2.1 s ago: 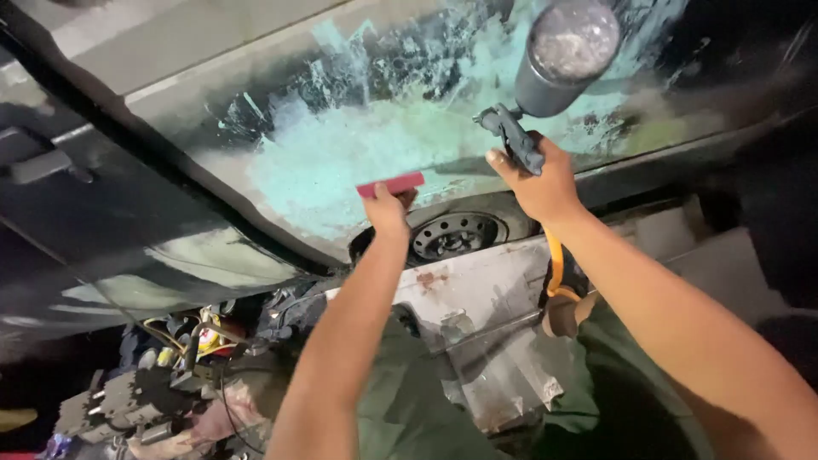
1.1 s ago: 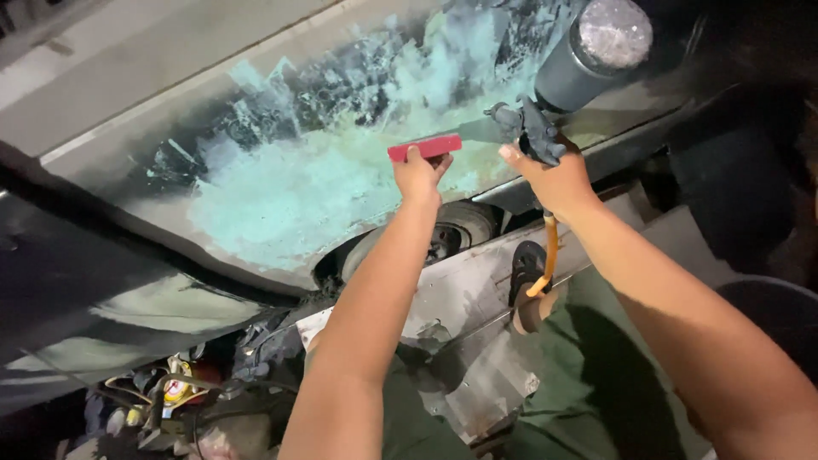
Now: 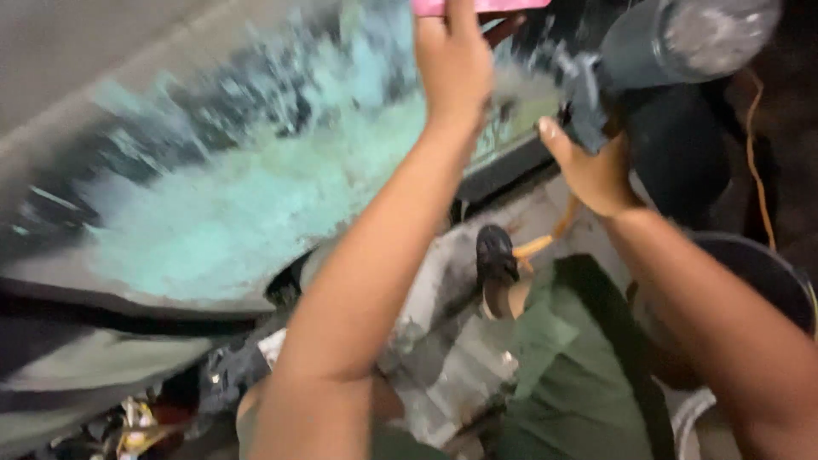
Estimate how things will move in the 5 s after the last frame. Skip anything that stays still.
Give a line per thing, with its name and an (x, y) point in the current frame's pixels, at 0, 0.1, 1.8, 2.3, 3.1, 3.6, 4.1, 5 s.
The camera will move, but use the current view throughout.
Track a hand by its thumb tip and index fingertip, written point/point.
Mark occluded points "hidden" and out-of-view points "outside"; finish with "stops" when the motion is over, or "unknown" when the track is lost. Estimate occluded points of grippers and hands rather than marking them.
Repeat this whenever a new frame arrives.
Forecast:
red plastic spreader: (483, 5) (417, 110) hidden hidden (333, 309) (387, 334) (411, 354) (383, 400)
gray spray gun with orange hose: (620, 64) (580, 80) (443, 279) (452, 299) stops
wide metal putty scraper: (402, 331) (402, 331) (402, 331) (409, 349) (424, 299) (435, 316) (442, 327) (462, 388)
left hand: outside/(473, 18) (398, 116)/(404, 155) unknown
right hand: (544, 119)/(564, 107) (537, 135)/(559, 149) (434, 304)/(433, 293) (415, 350)/(408, 333) (427, 294)/(428, 288) (439, 315)/(451, 307) (444, 326)/(453, 320) (493, 401)/(462, 398)

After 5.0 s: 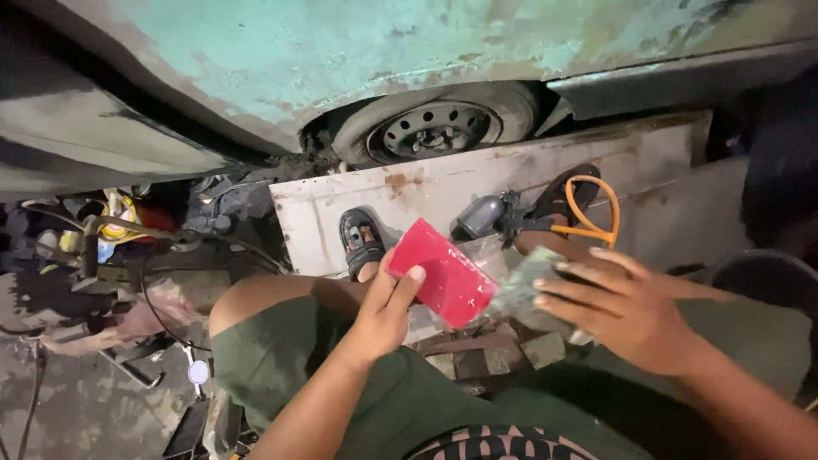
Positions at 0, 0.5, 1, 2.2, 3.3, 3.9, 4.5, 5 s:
red plastic spreader: (444, 272) (466, 286) (462, 262) (460, 264) (486, 233) (542, 229) (548, 254) (532, 253)
wide metal putty scraper: (537, 291) (520, 271) (535, 269) (531, 256) (487, 253) (445, 231) (455, 239) (470, 250)
left hand: (419, 270)/(428, 254) (456, 283)/(461, 259) (465, 279)/(447, 266) (445, 260)/(441, 253) (473, 263)/(466, 269) (432, 253)/(417, 232) (455, 262)/(415, 243) (457, 267)/(451, 247)
right hand: (570, 314)/(540, 300) (555, 266)/(551, 234) (548, 275)/(552, 262) (548, 294)/(558, 256) (509, 258)/(526, 252) (567, 223)/(571, 222) (552, 245)/(555, 231) (535, 244)/(534, 233)

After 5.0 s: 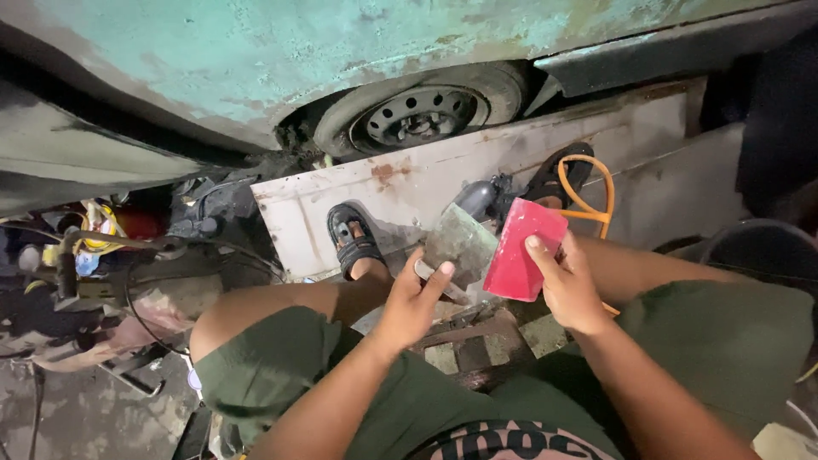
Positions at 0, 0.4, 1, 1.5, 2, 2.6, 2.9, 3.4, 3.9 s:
red plastic spreader: (524, 249) (521, 252) (524, 259) (531, 256) (538, 249) (546, 243) (523, 256) (552, 250) (524, 266)
wide metal putty scraper: (459, 249) (466, 256) (479, 269) (479, 298) (462, 269) (429, 244) (455, 257) (462, 270) (469, 284)
left hand: (445, 269)/(439, 247) (460, 290)/(442, 271) (476, 299)/(468, 295) (480, 314)/(474, 309) (441, 264)/(426, 261) (405, 267)/(407, 255) (438, 282)/(438, 279) (432, 279)/(461, 267) (442, 289)/(471, 281)
right hand: (526, 240)/(525, 228) (523, 237)/(523, 238) (530, 245)/(523, 242) (542, 242)/(533, 234) (529, 267)/(521, 254) (546, 262)/(555, 262) (532, 261)/(533, 240) (554, 258)/(561, 233) (530, 261)/(522, 234)

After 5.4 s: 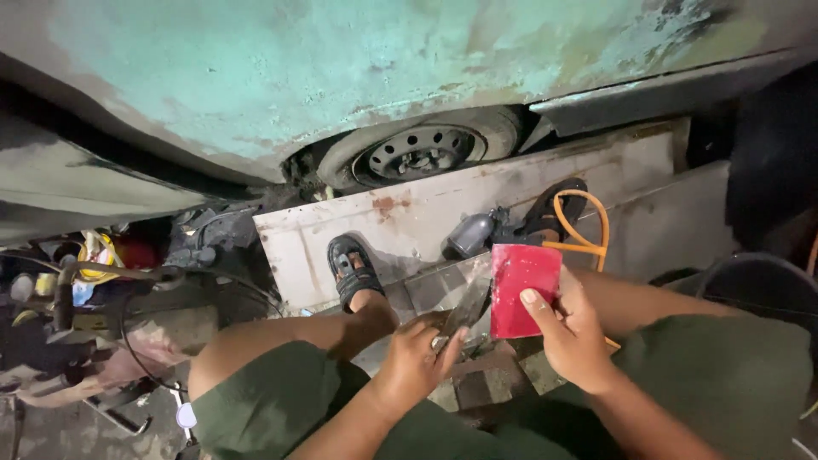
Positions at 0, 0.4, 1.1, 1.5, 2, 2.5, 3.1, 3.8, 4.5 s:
red plastic spreader: (524, 290) (518, 294) (508, 313) (536, 297) (522, 289) (528, 284) (501, 315) (535, 284) (530, 294)
wide metal putty scraper: (468, 302) (470, 305) (473, 317) (440, 298) (466, 298) (481, 317) (467, 311) (462, 299) (474, 313)
left hand: (462, 335)/(442, 343) (471, 340)/(458, 340) (449, 310)/(462, 320) (416, 290)/(424, 291) (460, 321)/(447, 301) (484, 336)/(482, 309) (440, 309)/(449, 310) (456, 326)/(446, 312) (441, 339)/(450, 317)
right hand: (531, 294)/(524, 271) (522, 298)/(519, 275) (533, 325)/(516, 299) (566, 311)/(545, 298) (530, 291)/(527, 274) (536, 282)/(530, 274) (530, 321)/(516, 320) (545, 291)/(540, 275) (542, 304)/(531, 281)

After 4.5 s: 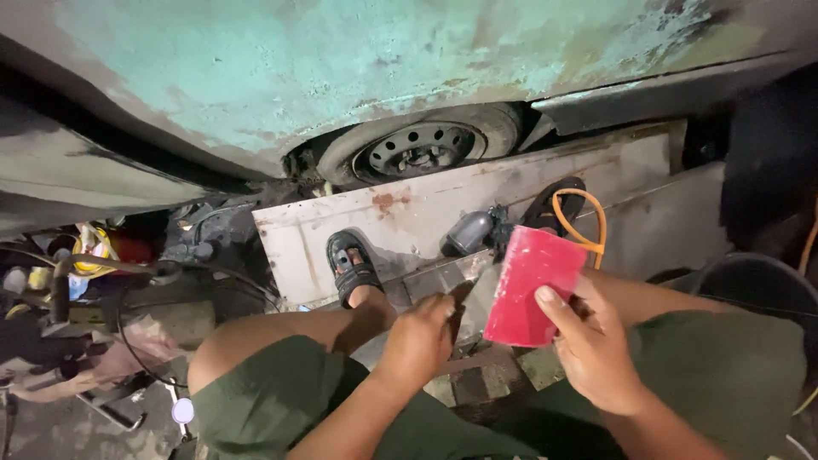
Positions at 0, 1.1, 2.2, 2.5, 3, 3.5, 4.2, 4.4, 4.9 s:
red plastic spreader: (534, 286) (533, 288) (530, 299) (548, 279) (524, 254) (508, 153) (490, 89) (487, 129) (508, 118)
wide metal putty scraper: (476, 307) (476, 317) (446, 295) (461, 294) (426, 262) (394, 233) (369, 200) stops
left hand: (442, 332)/(452, 310) (470, 332)/(478, 298) (425, 296)/(436, 292) (443, 310)/(433, 289) (429, 316)/(457, 280) (373, 241)/(385, 243) (361, 210)/(357, 214) stops
right hand: (547, 296)/(535, 273) (546, 294)/(542, 282) (543, 312)/(526, 294) (555, 284)/(550, 271) (534, 259)/(527, 244) (507, 162)/(507, 161) (486, 92)/(497, 88) (485, 127)/(496, 127) (511, 115)/(514, 116)

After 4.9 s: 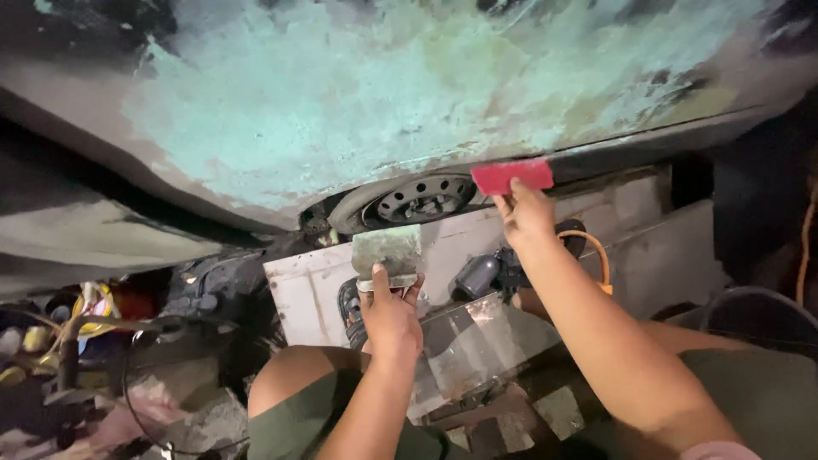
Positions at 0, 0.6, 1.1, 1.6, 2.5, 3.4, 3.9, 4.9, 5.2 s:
red plastic spreader: (513, 176) (557, 166) (584, 150) (534, 141) (480, 187) (487, 181) (616, 172) (576, 283) (562, 346)
wide metal putty scraper: (386, 257) (396, 249) (397, 257) (395, 251) (381, 243) (374, 256) (376, 258) (459, 304) (486, 335)
left hand: (378, 270)/(370, 272) (389, 266)/(377, 270) (386, 266)/(377, 269) (382, 262)/(371, 265) (371, 259)/(351, 276) (361, 269)/(366, 273) (364, 272)/(347, 292) (442, 295)/(428, 318) (465, 320)/(473, 318)
right hand: (515, 174)/(517, 174) (558, 165)/(563, 166) (586, 157)/(581, 152) (535, 151)/(528, 151) (482, 202)/(484, 219) (488, 193)/(483, 194) (610, 178)/(607, 177) (590, 292)/(583, 275) (571, 361)/(558, 327)

